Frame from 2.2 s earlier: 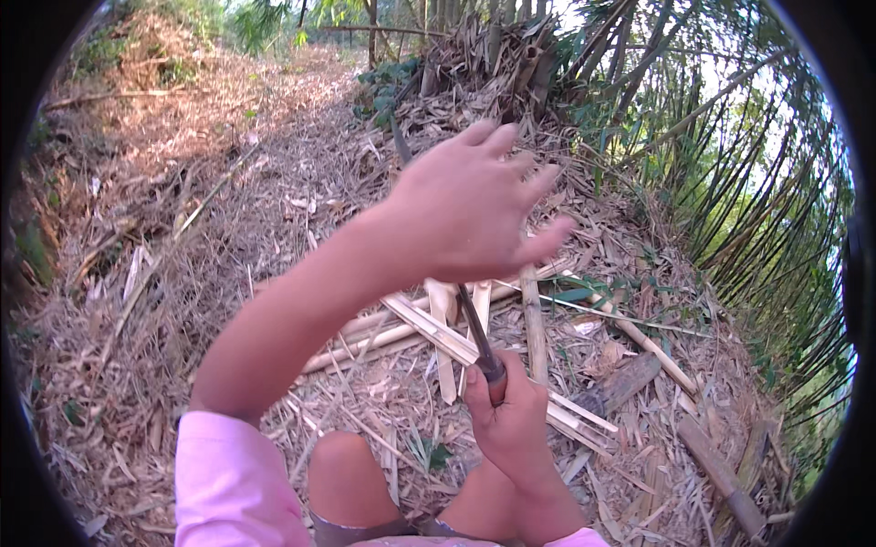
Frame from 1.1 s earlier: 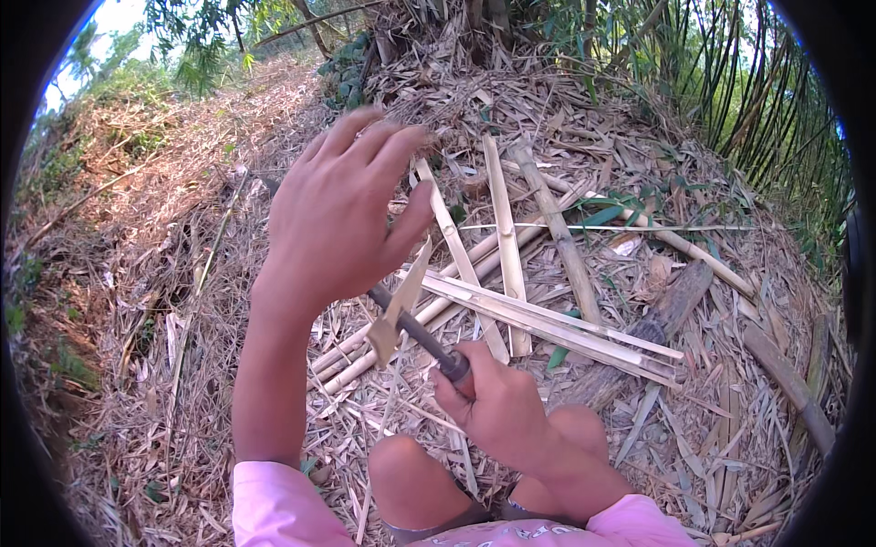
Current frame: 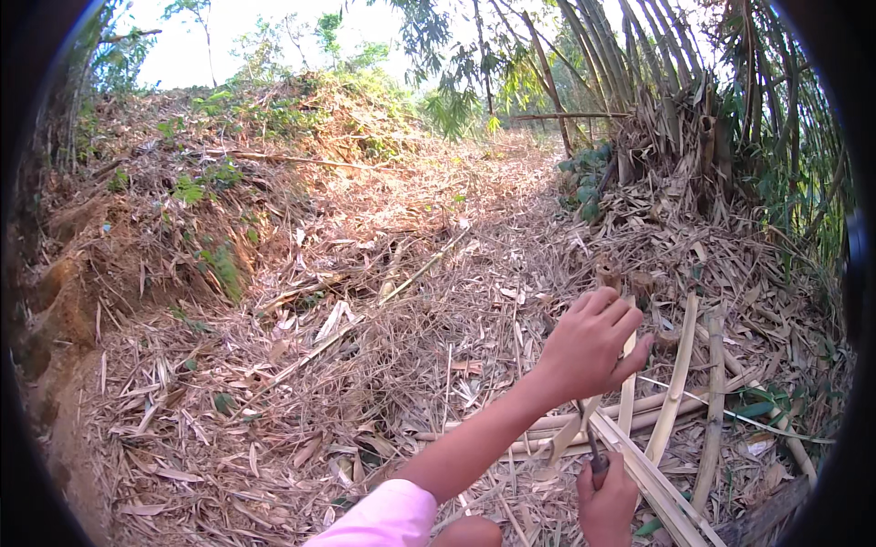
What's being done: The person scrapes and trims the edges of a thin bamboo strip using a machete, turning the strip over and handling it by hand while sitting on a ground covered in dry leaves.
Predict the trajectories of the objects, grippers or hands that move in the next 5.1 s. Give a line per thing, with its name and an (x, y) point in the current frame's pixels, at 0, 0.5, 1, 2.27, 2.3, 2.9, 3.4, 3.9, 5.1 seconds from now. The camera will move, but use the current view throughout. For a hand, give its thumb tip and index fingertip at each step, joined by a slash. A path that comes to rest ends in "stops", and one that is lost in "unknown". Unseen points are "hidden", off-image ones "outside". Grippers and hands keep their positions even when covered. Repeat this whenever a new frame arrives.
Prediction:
machete with a reddish handle: (584, 421) (585, 389) (568, 414) (531, 401) (520, 399) (506, 399) (537, 397) (564, 399) (612, 390)
long flat bamboo strip: (575, 424) (575, 424) (543, 419) (505, 405) (499, 407) (492, 398) (493, 395) (494, 399) (516, 396)
left hand: (641, 341)/(636, 318) (488, 391)/(518, 402) (510, 423)/(509, 435) (415, 402)/(460, 410) (411, 403)/(457, 412) (360, 397)/(394, 410) (355, 395)/(378, 407) (348, 399)/(370, 410) (341, 394)/(363, 404)
right hand: (586, 469)/(603, 464) (584, 443)/(596, 448) (565, 446)/(574, 451) (539, 446)/(553, 448) (534, 450)/(550, 450) (523, 433)/(537, 435) (539, 423)/(548, 432) (565, 412)/(573, 423) (613, 399)/(619, 402)

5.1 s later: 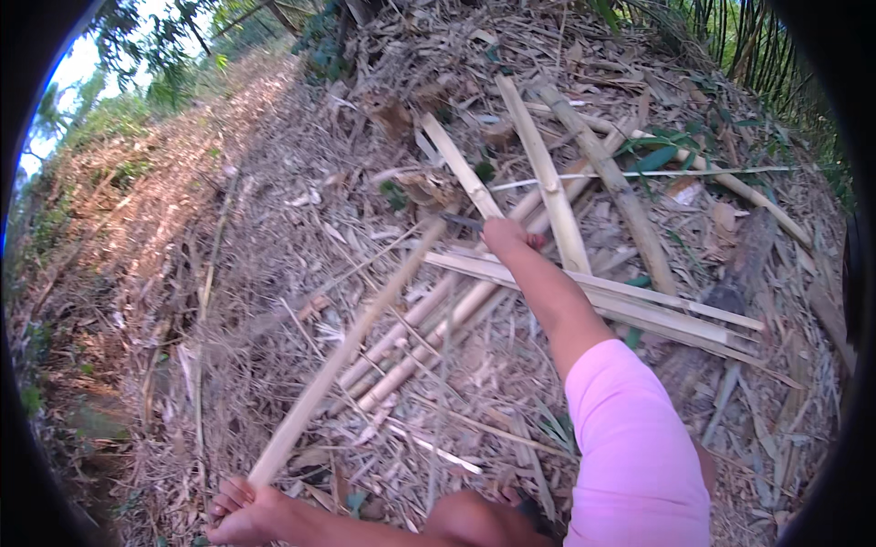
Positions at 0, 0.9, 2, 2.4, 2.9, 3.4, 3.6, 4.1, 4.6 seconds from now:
machete with a reddish handle: (472, 224) (458, 247) (440, 279) (481, 236) (542, 173) (594, 143) (588, 143) (609, 135) (523, 295)
long flat bamboo strip: (349, 345) (344, 333) (296, 399) (190, 413) (345, 397) (412, 354) (446, 378) (515, 423) (510, 392)
left hand: (199, 520)/(220, 513) (181, 519)/(203, 514) unknown
right hand: (480, 234)/(490, 231) (468, 260)/(481, 255) (473, 298)/(485, 291) (532, 245)/(536, 257) (510, 215)/(511, 226) (540, 170)/(555, 164) (537, 164)/(552, 159) (553, 182)/(560, 185) (604, 365)/(619, 341)

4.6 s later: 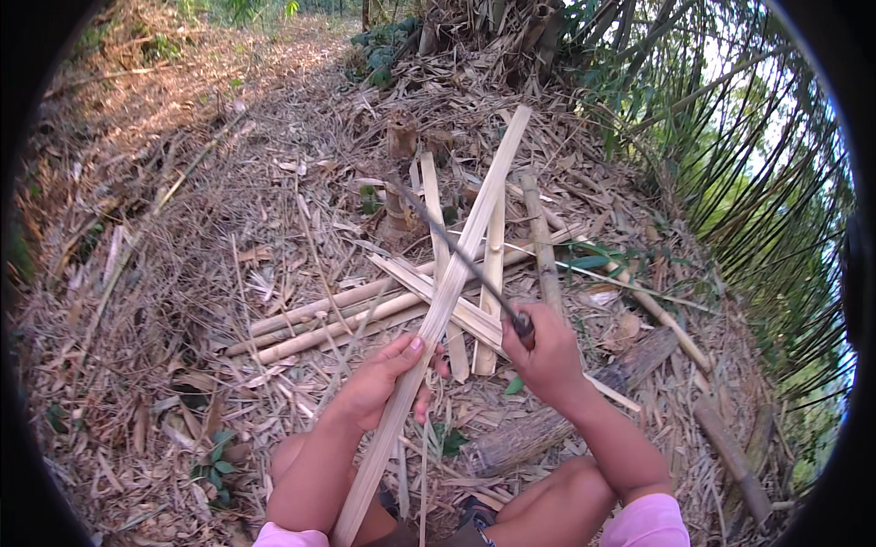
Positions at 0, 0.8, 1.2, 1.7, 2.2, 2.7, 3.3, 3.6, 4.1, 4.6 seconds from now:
machete with a reddish handle: (468, 263) (406, 370) (440, 303) (519, 253) (562, 250) (533, 256) (542, 259) (427, 302) (466, 263) (522, 277)
long flat bamboo strip: (434, 325) (433, 332) (437, 345) (464, 346) (384, 317) (414, 322) (462, 341) (439, 328) (437, 360) (465, 372)
left hand: (421, 339)/(443, 350) (415, 356)/(432, 379) (418, 363)/(436, 383) (432, 382)/(447, 405) (373, 324)/(398, 342) (391, 333)/(430, 341) (427, 362)/(461, 394) (418, 362)/(445, 381) (380, 339)/(450, 372) (351, 328)/(461, 346)
right hand: (504, 330)/(519, 319) (464, 368)/(478, 356) (479, 344)/(494, 334) (528, 299)/(533, 301) (549, 295)/(544, 311) (499, 303)/(506, 314) (486, 291)/(501, 300) (463, 337)/(492, 335) (446, 342)/(475, 350) (467, 338)/(493, 341)

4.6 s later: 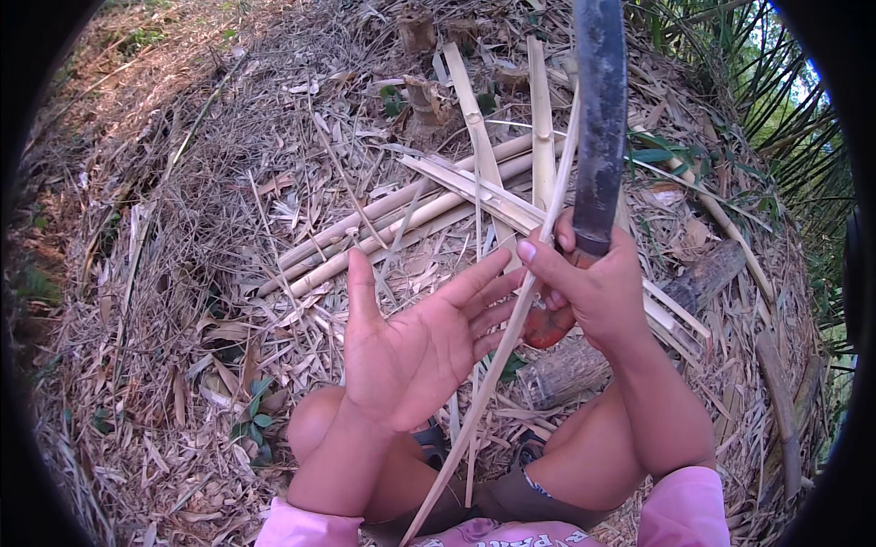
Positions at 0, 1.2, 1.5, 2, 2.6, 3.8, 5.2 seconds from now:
machete with a reddish handle: (600, 150) (627, 154) (572, 155) (608, 163) (548, 162) (451, 178) (487, 166)
long flat bamboo strip: (526, 294) (529, 285) (522, 279) (517, 274) (501, 284) (483, 280) (489, 277)
left hand: (351, 246)/(518, 255) (331, 264)/(502, 251) (331, 263)/(501, 248) (314, 256)/(476, 213) (306, 261)/(468, 219) (313, 245)/(480, 219) (274, 290)/(461, 222)
right hand: (526, 243)/(563, 247) (476, 301)/(547, 280) (476, 269)/(540, 271) (459, 314)/(515, 291) (445, 319)/(508, 291) (514, 286)/(532, 229) (482, 333)/(474, 312)

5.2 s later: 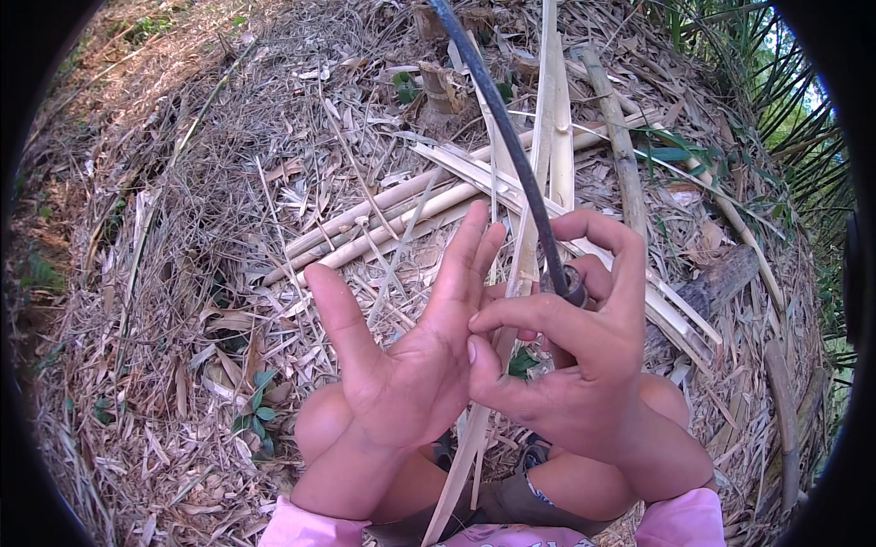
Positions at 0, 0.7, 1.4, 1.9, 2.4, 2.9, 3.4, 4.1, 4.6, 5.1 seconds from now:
machete with a reddish handle: (517, 157) (507, 160) (524, 165) (534, 169) (530, 168) (516, 167) (531, 170) (548, 170) (443, 234) (421, 268)
long flat bamboo strip: (516, 280) (521, 281) (520, 273) (529, 282) (527, 281) (525, 278) (524, 282) (531, 271) (529, 258) (524, 284)
left hand: (276, 291)/(485, 218) (285, 307)/(490, 234) (264, 311)/(486, 231) (284, 284)/(487, 229) (251, 325)/(489, 230) (254, 368)/(484, 231) (266, 327)/(495, 234) (302, 274)/(489, 223) (290, 256)/(478, 206) (280, 267)/(488, 229)
right hand: (505, 341)/(499, 319) (500, 340)/(504, 320) (474, 351)/(498, 330) (488, 357)/(499, 335) (489, 357)/(500, 339) (464, 367)/(493, 335) (484, 363)/(498, 340) (509, 338)/(524, 300) (526, 391)/(534, 301) (522, 392)/(504, 307)

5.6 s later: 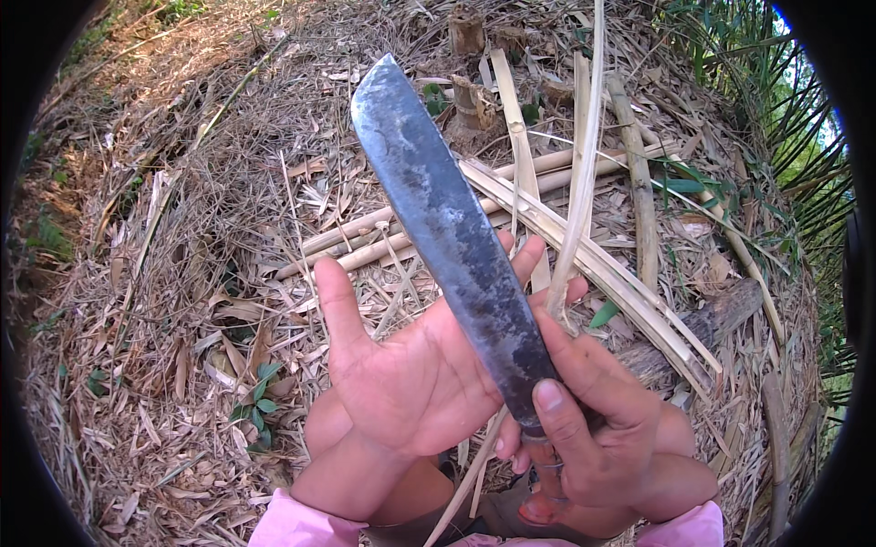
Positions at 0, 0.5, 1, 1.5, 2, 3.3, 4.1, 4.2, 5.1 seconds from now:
machete with a reddish handle: (468, 267) (467, 267) (464, 270) (447, 273) (467, 265) (459, 269) stops
right hand: (547, 393)/(532, 313) (538, 392)/(527, 321) (539, 398)/(525, 327) (533, 402)/(519, 333) (547, 398)/(529, 317) (540, 397)/(521, 323) (536, 399)/(519, 323) (531, 402)/(515, 330) (530, 402)/(517, 336)

